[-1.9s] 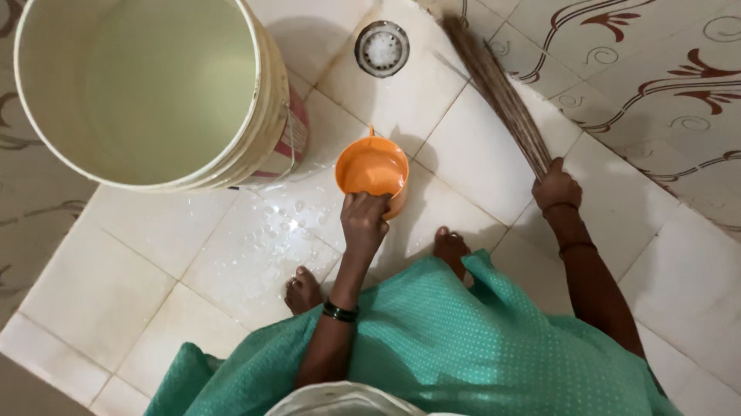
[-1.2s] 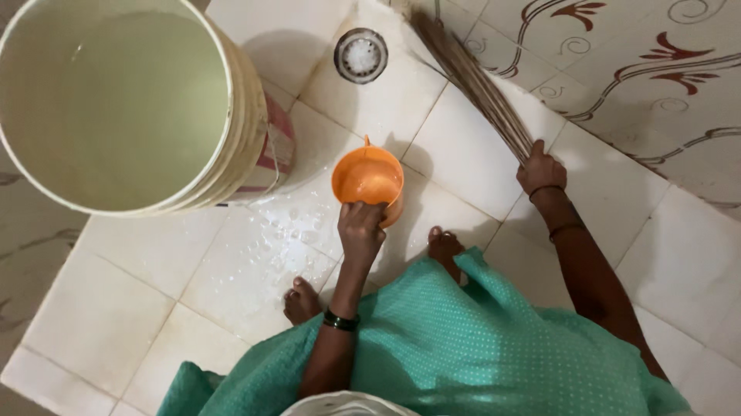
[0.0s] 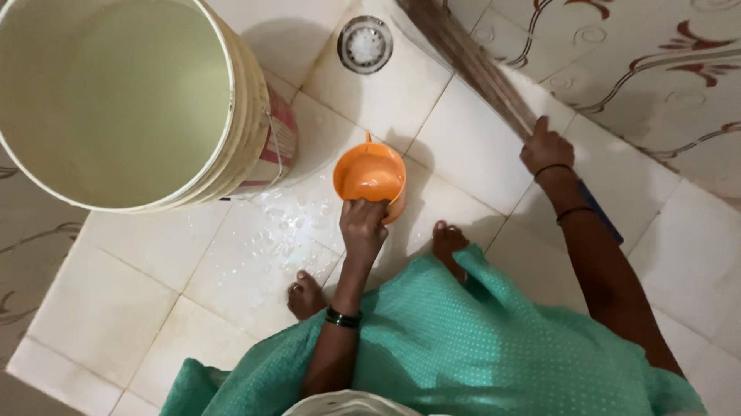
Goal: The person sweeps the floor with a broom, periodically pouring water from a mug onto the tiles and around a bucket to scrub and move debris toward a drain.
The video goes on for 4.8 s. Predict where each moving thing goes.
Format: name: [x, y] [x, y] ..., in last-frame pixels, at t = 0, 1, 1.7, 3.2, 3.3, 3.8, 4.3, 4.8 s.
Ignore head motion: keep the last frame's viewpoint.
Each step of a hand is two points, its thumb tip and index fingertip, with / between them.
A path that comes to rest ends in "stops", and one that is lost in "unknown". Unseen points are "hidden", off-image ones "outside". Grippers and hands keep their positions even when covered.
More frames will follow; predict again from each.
orange plastic mug: [370, 180] [372, 184] [379, 173] [359, 193] [362, 192] [350, 186] [357, 193] [353, 202]
stick broom with blue handle: [496, 90] [509, 91] [508, 93] [517, 202] [462, 182] [490, 153] [536, 134] [553, 152]
left hand: [378, 217]/[386, 201] [376, 218]/[386, 205] [383, 210]/[392, 195] [366, 217]/[372, 208] [369, 219]/[374, 209] [360, 214]/[366, 204] [362, 221]/[370, 211] [359, 231]/[366, 222]
right hand: [531, 149]/[546, 124] [537, 160]/[551, 148] [536, 160]/[552, 146] [499, 260]/[516, 248] [472, 243]/[484, 225] [520, 211]/[528, 196] [552, 200]/[568, 182] [561, 223]/[580, 213]

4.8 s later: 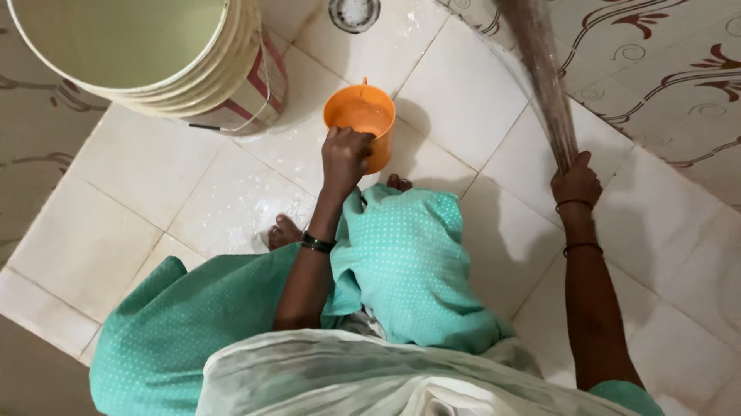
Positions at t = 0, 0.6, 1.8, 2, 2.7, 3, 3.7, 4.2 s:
orange plastic mug: [361, 121] [353, 133] [362, 96] [359, 91] [346, 69] [345, 63] [351, 72] [359, 62]
stick broom with blue handle: [552, 104] [487, 152] [524, 73] [536, 43] [538, 49] [536, 51] [551, 51] [545, 44]
left hand: [366, 153]/[372, 141] [368, 148]/[374, 138] [370, 142]/[376, 128] [370, 141]/[377, 127] [378, 136]/[376, 122] [384, 135]/[377, 119] stops
right hand: [559, 172]/[578, 164] [496, 201]/[510, 189] [561, 130]/[564, 88] [557, 97]/[563, 52] [554, 114]/[563, 73] [558, 118]/[568, 77] [562, 122]/[574, 82] [561, 118]/[571, 77]

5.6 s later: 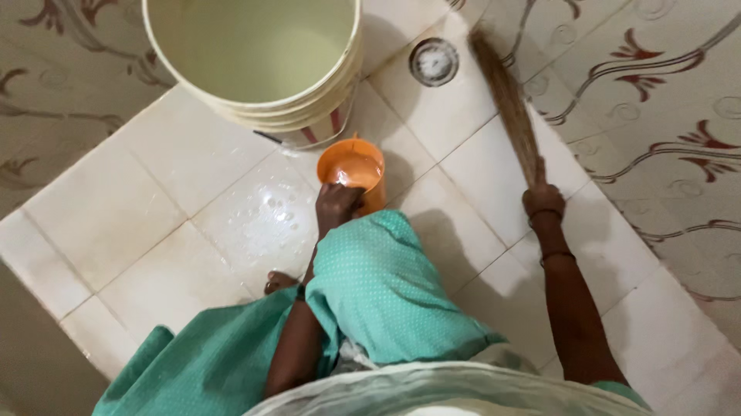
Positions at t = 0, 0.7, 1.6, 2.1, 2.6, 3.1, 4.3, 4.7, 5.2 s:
orange plastic mug: [352, 173] [401, 117] [236, 72] [222, 52] stops
stick broom with blue handle: [519, 133] [506, 164] [484, 174] [488, 183] [519, 168] [416, 82] [417, 100] [415, 139] [418, 138]
white bucket with red label: [261, 58] [261, 58] [261, 58] [252, 79] [236, 40] [220, 17] [228, 82] stops
left hand: [361, 202]/[362, 185] [357, 176]/[363, 174] [239, 101]/[224, 85] [320, 84]/[305, 92] [198, 85]/[180, 82] [161, 44]/[140, 10] [261, 56]/[246, 30] [384, 190]/[384, 183] [363, 177]/[360, 176]
right hand: [529, 182]/[543, 147] [497, 234]/[524, 200] [473, 251]/[503, 218] [472, 250]/[507, 221] [491, 243]/[523, 221] [411, 151]/[433, 133] [406, 151]/[423, 143] [405, 198]/[423, 189] [404, 195]/[423, 188]

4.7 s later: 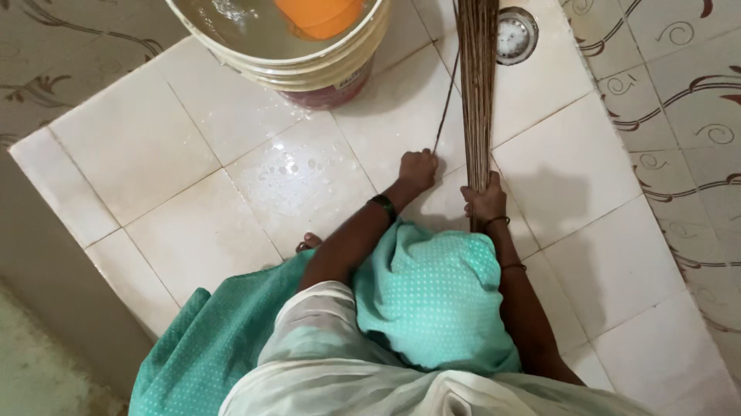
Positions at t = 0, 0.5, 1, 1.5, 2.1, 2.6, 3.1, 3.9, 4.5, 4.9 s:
stick broom with blue handle: [477, 121] [487, 122] [437, 93] [465, 98] [464, 94] [410, 62] [391, 31] [431, 52] outside [11, 148]
single thin broom stick: [449, 92] [449, 92] [441, 83] [433, 74] [431, 93] [186, 157] hidden hidden hidden hidden
left hand: [430, 174]/[428, 165] [412, 160]/[407, 159] [397, 163]/[391, 162] [415, 160]/[414, 153] [407, 155]/[400, 146] [152, 152]/[155, 142] outside outside outside outside
right hand: [464, 186]/[482, 176] [469, 185]/[487, 176] [423, 150]/[447, 134] [447, 155]/[464, 144] [448, 156]/[464, 145] [425, 148]/[440, 127] [415, 132]/[427, 106] [394, 76]/[407, 40] [8, 144]/[23, 133] [43, 160]/[54, 159]

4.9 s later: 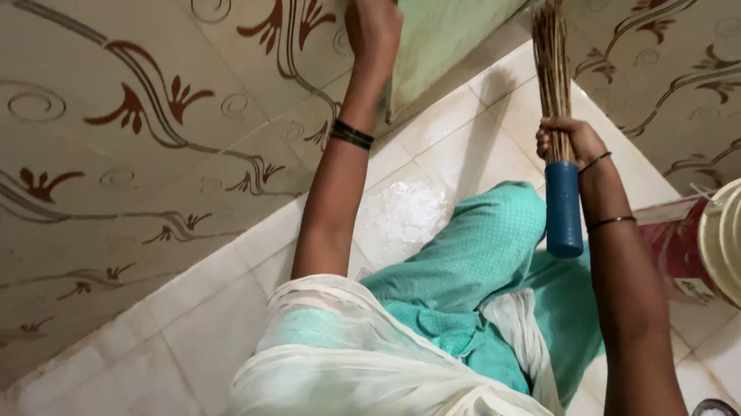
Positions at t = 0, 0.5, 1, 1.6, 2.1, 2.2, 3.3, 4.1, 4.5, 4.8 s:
stick broom with blue handle: [557, 104] [573, 126] [595, 194] [559, 312] [582, 297] [582, 286] [637, 274] [633, 311] [618, 297] [637, 308]
white bucket with red label: [700, 245] [700, 245] [700, 245] [644, 127] [679, 121] [688, 120] outside outside outside outside
left hand: [385, 10]/outside outside [628, 89]/[630, 84] [639, 190]/[683, 171] [668, 195]/[653, 173] [675, 192]/[653, 175] [704, 178]/[666, 164] [697, 171]/[658, 157] [699, 170]/[660, 156] [693, 167]/[655, 153]
right hand: [548, 121]/[546, 124] [560, 142]/[558, 144] [584, 227]/[582, 225] [524, 360]/[539, 365] [538, 328]/[550, 330] [541, 323]/[555, 326] [590, 290]/[603, 296] [583, 326]/[593, 334] [588, 338]/[598, 343] [596, 345]/[607, 350]

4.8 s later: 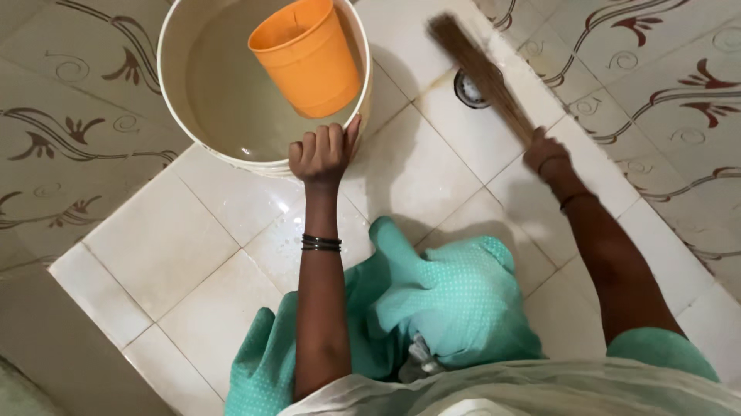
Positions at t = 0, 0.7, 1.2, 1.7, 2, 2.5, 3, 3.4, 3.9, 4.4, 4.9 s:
stick broom with blue handle: [501, 102] [544, 81] [534, 89] [522, 102] [529, 89] [535, 99] [533, 96] [525, 91] [526, 73] [524, 60] [510, 47]
white bucket with red label: [265, 75] [268, 71] [275, 69] [277, 73] [279, 70] [276, 66] [272, 70] [273, 67] [277, 66] [287, 59] [287, 52]
left hand: [356, 112]/[334, 146] [356, 113]/[333, 142] [359, 116]/[336, 145] [360, 117]/[336, 147] [359, 115]/[336, 149] [361, 109]/[337, 140] [358, 112]/[334, 140] [360, 110]/[337, 144] [362, 110]/[338, 141] [374, 103]/[350, 134] [374, 92]/[353, 125]
right hand: [530, 155]/[537, 142] [549, 151]/[566, 127] [543, 161]/[561, 138] [547, 162]/[562, 141] [544, 157]/[558, 135] [542, 169]/[556, 154] [540, 164]/[551, 149] [537, 158]/[549, 144] [539, 135]/[553, 115] [535, 126]/[550, 109] [527, 107]/[541, 90]

